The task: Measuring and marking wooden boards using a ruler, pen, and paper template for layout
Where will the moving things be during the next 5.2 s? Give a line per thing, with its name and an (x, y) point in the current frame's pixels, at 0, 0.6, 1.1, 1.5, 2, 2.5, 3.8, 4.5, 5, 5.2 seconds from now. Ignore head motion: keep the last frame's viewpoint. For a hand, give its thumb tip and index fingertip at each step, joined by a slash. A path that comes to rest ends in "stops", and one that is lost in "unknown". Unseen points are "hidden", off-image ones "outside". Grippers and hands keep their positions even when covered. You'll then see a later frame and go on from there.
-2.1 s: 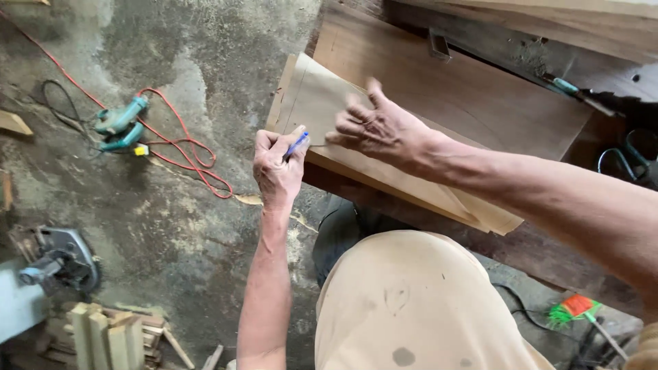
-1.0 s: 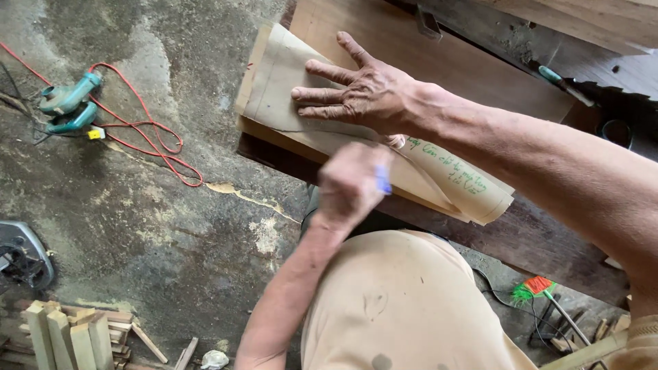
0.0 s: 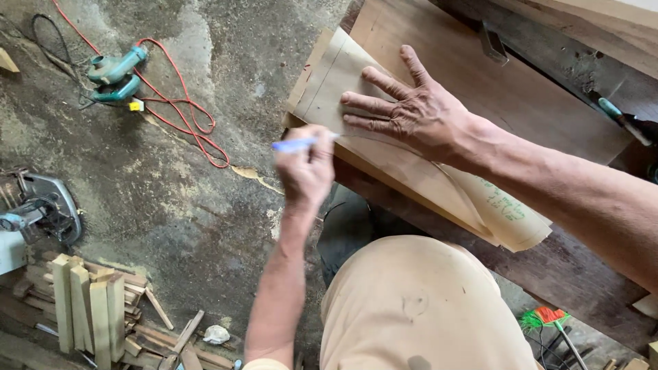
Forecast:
blue ballpoint pen: (300, 144) (372, 183) (341, 167) (411, 221) (349, 146) (387, 154) (421, 173) (544, 173) (565, 186) (612, 224)
curled paper template with green writing: (416, 152) (415, 151) (416, 151) (412, 150) (407, 150) (420, 150) (435, 135) (456, 157) (477, 181) (475, 176)
left hand: (332, 133)/(328, 137) (360, 154)/(367, 154) (336, 142)/(338, 139) (430, 193)/(430, 182) (370, 133)/(369, 108) (412, 142)/(413, 130) (404, 154)/(425, 142) (437, 137)/(462, 152) (454, 161)/(463, 167) (444, 155)/(475, 170)
right hand: (393, 135)/(344, 119) (398, 134)/(343, 118) (398, 132)/(346, 117) (400, 133)/(340, 119) (431, 141)/(379, 120) (436, 156)/(436, 122) (441, 167)/(444, 159) (518, 181)/(503, 165) (530, 197)/(520, 180) (563, 226)/(556, 206)

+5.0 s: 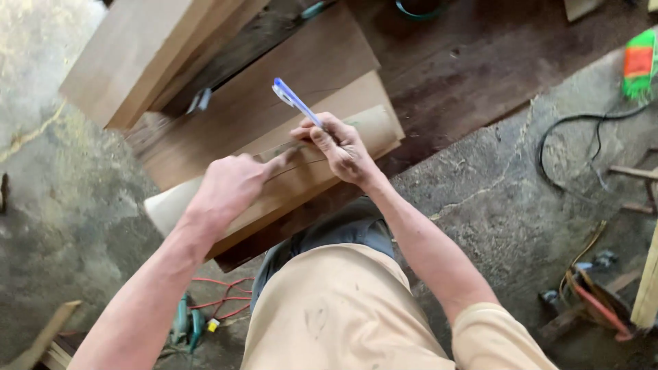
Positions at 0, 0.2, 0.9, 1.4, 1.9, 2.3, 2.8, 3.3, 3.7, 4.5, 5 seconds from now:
blue ballpoint pen: (300, 106) (353, 77) (384, 69) (370, 87) (390, 84) (361, 83) (358, 96) (440, 83) (440, 83) (440, 83) (419, 75)
curled paper template with green writing: (288, 159) (296, 152) (309, 146) (310, 148) (312, 145) (305, 148) (295, 153) stops
left hand: (263, 170)/(283, 159) (257, 174)/(291, 150) (268, 150)/(329, 138) (287, 152)/(332, 136) (286, 154)/(334, 138) (281, 154)/(335, 140) (326, 160)/(339, 136) (328, 157)/(340, 136) (327, 154)/(340, 140) (324, 156)/(339, 143) (297, 156)/(335, 139)
right hand: (311, 128)/(300, 127) (354, 108)/(337, 106) (390, 102)/(382, 111) (381, 111)/(389, 130) (394, 104)/(389, 118) (382, 113)/(392, 127) (396, 108)/(396, 115) (385, 150)/(375, 123) (392, 138)/(387, 128) (396, 141)/(388, 132) (434, 95)/(434, 77)

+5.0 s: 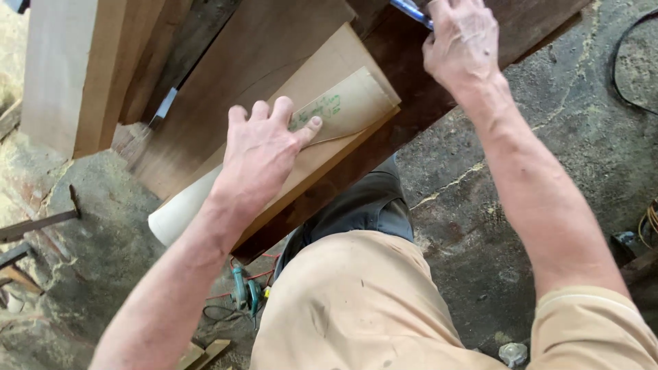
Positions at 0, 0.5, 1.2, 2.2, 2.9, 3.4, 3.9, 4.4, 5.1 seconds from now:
blue ballpoint pen: (413, 12) (408, 91) (299, 182) (284, 190) (401, 129) (412, 122) (399, 127) (370, 155) (335, 166)
left hand: (277, 148)/(317, 120) (285, 126)/(329, 118) (292, 129)/(328, 122) (289, 135)/(327, 120) (279, 129)/(327, 120) (324, 118)/(344, 114) (322, 118)/(358, 110) (325, 119)/(359, 111) (328, 115)/(363, 108)
right hand: (440, 34)/(436, 10) (391, 109)/(383, 98) (290, 172)/(280, 168) (281, 179)/(277, 175) (397, 130)/(380, 126) (398, 121)/(387, 123) (390, 126)/(377, 124) (367, 147)/(355, 142) (322, 160)/(311, 152)

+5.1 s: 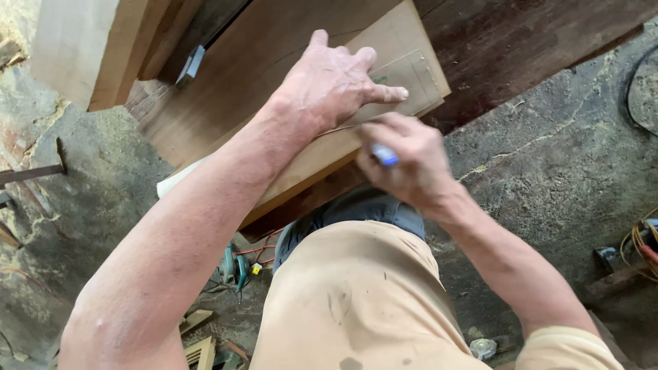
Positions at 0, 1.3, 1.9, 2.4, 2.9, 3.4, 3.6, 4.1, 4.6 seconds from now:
blue ballpoint pen: (382, 153) (496, 90) outside (455, 57) outside outside outside outside outside
curled paper template with green writing: (308, 115) (295, 124) (200, 86) (291, 257) (560, 26) outside outside outside outside
light wooden board: (314, 118) (314, 118) (314, 118) (314, 118) (314, 118) (314, 118) (314, 118) (299, 138) (269, 80)
left hand: (369, 97)/(405, 94) (201, 192)/(180, 162) (193, 201)/(163, 192) outside (432, 183)/(450, 150) (438, 111)/(449, 66) (399, 131)/(392, 87) (344, 163)/(325, 81) (326, 105)/outside
right hand: (361, 145)/(352, 135) (467, 110)/(467, 96) (481, 19)/(489, 19) (459, 69)/(411, 54) outside outside outside outside outside

